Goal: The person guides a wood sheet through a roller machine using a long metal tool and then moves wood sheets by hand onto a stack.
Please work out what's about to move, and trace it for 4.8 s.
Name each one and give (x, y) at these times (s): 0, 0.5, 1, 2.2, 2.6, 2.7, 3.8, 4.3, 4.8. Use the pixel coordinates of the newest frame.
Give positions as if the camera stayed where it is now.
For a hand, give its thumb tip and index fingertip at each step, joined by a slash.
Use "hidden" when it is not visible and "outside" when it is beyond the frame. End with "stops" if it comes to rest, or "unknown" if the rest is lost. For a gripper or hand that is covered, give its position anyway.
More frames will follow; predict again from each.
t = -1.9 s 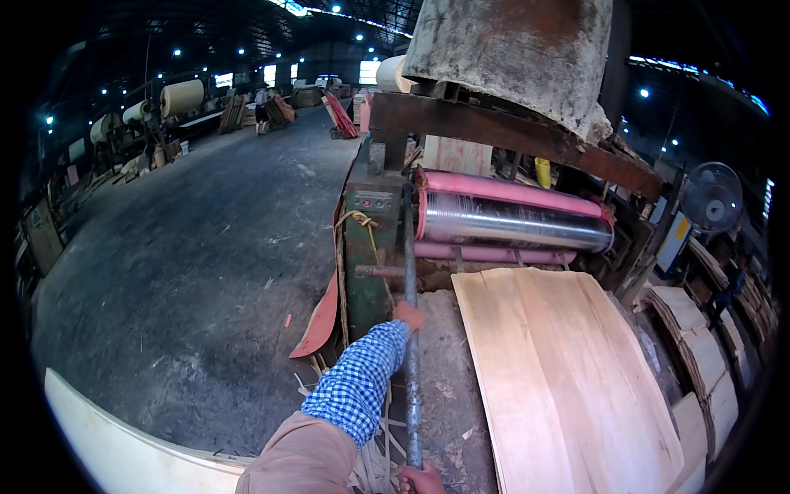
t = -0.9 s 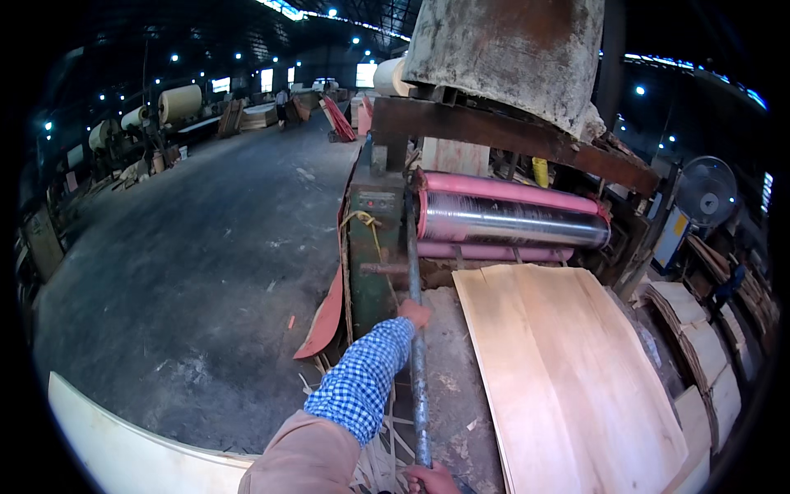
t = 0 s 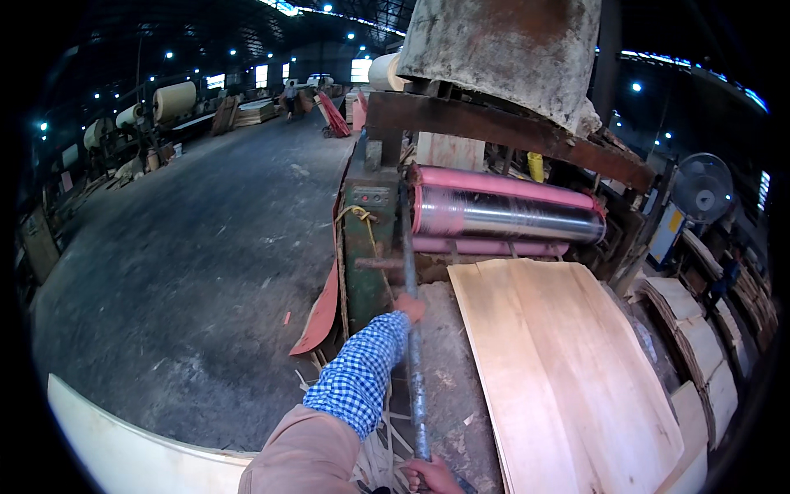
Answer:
long metal scraper pole: (413, 333) (433, 341) (438, 342) (439, 341) (448, 349) (461, 343) (483, 337) (494, 377) (451, 356)
left hand: (419, 305)/(415, 307) (446, 334)/(441, 338) (449, 323)/(447, 331) (443, 310)/(441, 316) (469, 368)/(468, 377) (478, 375)/(479, 386) (494, 344)/(484, 342) (512, 404)/(503, 405) (462, 346)/(460, 353)
right hand: (411, 464)/(414, 474) outside outside/(491, 485) (464, 488)/(469, 477) outside outside outside outside outside

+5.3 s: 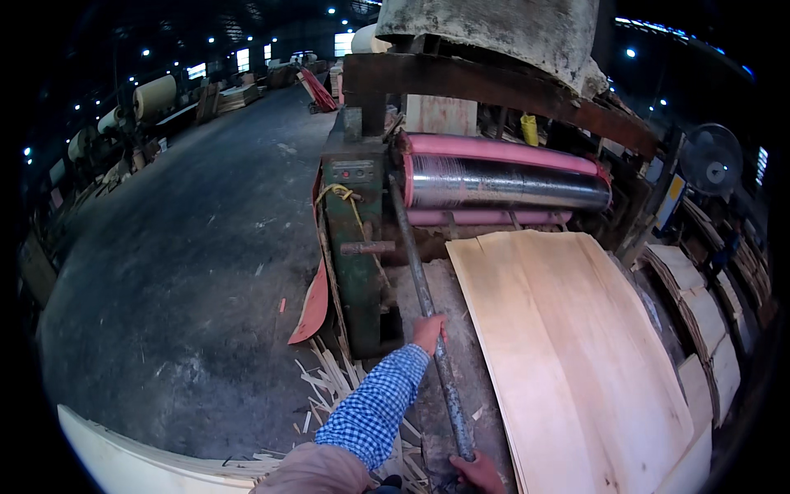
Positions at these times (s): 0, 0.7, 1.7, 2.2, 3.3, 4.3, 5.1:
long metal scraper pole: (431, 321) (398, 320) (396, 317) (413, 314) (391, 324) (395, 316) (438, 321)
left hand: (447, 318)/(442, 324) (413, 317)/(410, 321) (409, 307)/(407, 310) (426, 306)/(424, 311) (407, 324)/(403, 327) (410, 314)/(408, 317) (453, 316)/(450, 320)
right hand: (455, 462)/(461, 471) (397, 462)/(396, 470) (390, 451)/(388, 462) (425, 452)/(430, 453) (380, 471)/(381, 479) (391, 464)/(391, 473) (469, 461)/(474, 471)

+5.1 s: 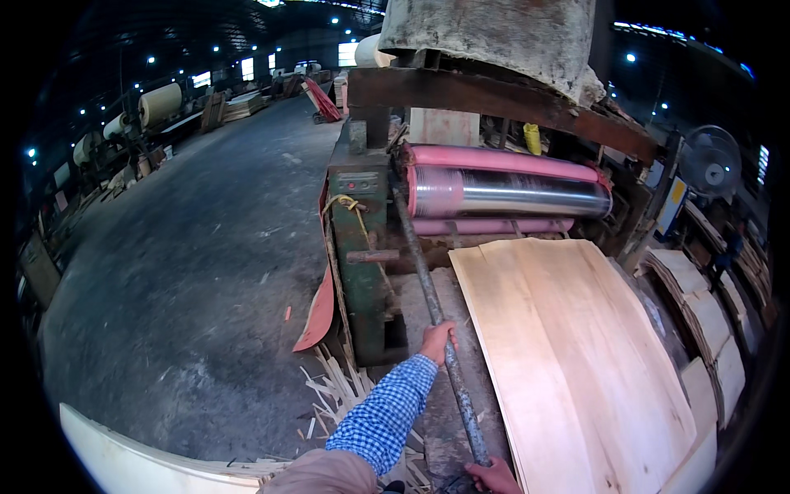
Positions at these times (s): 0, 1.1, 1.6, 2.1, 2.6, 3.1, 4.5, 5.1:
long metal scraper pole: (439, 327) (433, 325) (433, 326) (434, 328) (436, 334) (456, 351) (428, 374) (436, 375)
left hand: (454, 322)/(451, 327) (449, 319)/(446, 325) (449, 321)/(446, 326) (452, 326)/(450, 331) (453, 334)/(451, 337) (477, 358)/(475, 364) (435, 347)/(432, 353) (439, 348)/(437, 354)
right hand: (470, 464)/(475, 473) (461, 466)/(466, 479) (460, 469)/(464, 484) (463, 476)/(469, 489) (464, 483)/(468, 490) outside (462, 490)/outside (474, 483)/(464, 491)

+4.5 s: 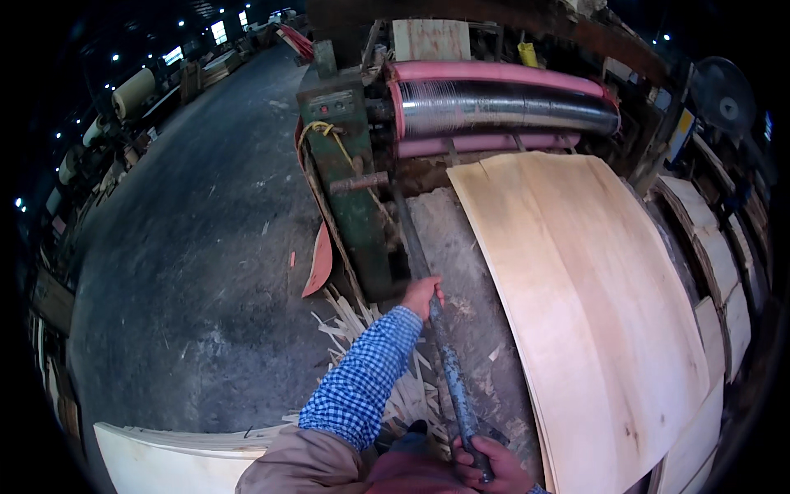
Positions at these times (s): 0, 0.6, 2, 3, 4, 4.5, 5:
long metal scraper pole: (433, 309) (442, 310) (388, 301) (388, 294) (400, 284) (463, 335) (519, 255)
left hand: (440, 277)/(437, 284) (444, 277)/(442, 284) (398, 268)/(396, 273) (398, 261)/(395, 266) (406, 250)/(405, 257) (478, 336)/(477, 342) (517, 210)/(518, 217)
right hand: (477, 441)/(463, 447) (489, 436)/(478, 444) (390, 417)/(381, 426) (391, 405)/(381, 414) (424, 389)/(413, 399) outside (519, 482)/(526, 468)

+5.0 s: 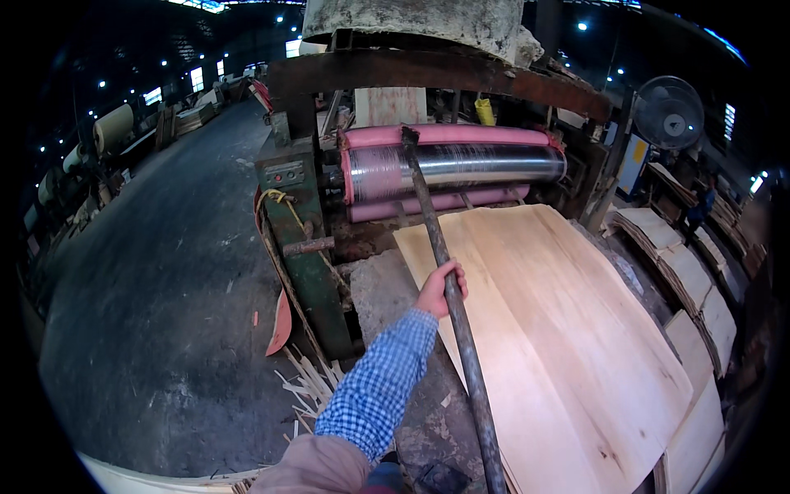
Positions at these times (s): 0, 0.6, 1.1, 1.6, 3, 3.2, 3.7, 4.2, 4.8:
long metal scraper pole: (456, 306) (478, 318) (477, 297) (489, 284) (491, 287) (497, 294) (489, 303) (484, 309) (477, 294)
left hand: (454, 265)/(455, 272) (489, 306)/(485, 310) (489, 286)/(486, 292) (502, 275)/(498, 283) (493, 267)/(491, 271) (500, 274)/(493, 276) (502, 305)/(493, 305) (499, 312)/(493, 315) (480, 278)/(489, 283)
right hand: outside outside outside/(495, 493) (526, 461)/(536, 461) outside (558, 479)/(547, 492) outside outside (513, 483)/(514, 482)

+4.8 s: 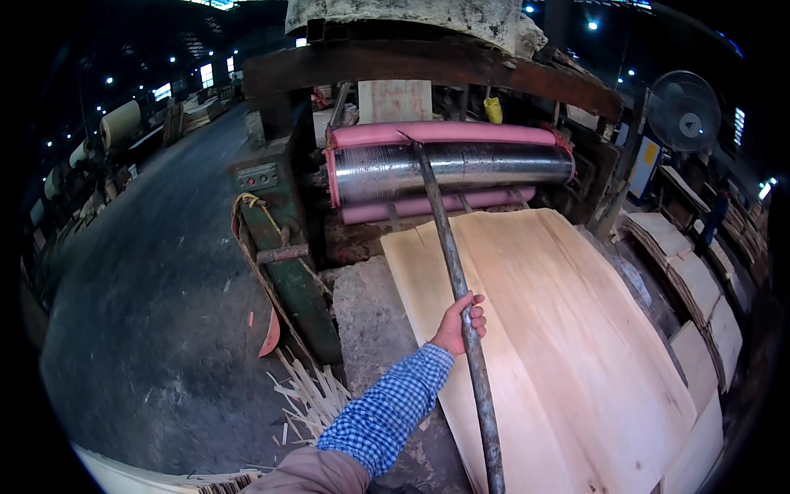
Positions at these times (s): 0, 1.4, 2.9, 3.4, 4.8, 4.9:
long metal scraper pole: (465, 311) (497, 323) (452, 338) (464, 330) (425, 430) (435, 429)
left hand: (471, 293)/(481, 299) (512, 309)/(506, 319) (454, 317)/(460, 318) (476, 302)/(470, 304) (455, 470)/(449, 478) (464, 484)/(460, 492)

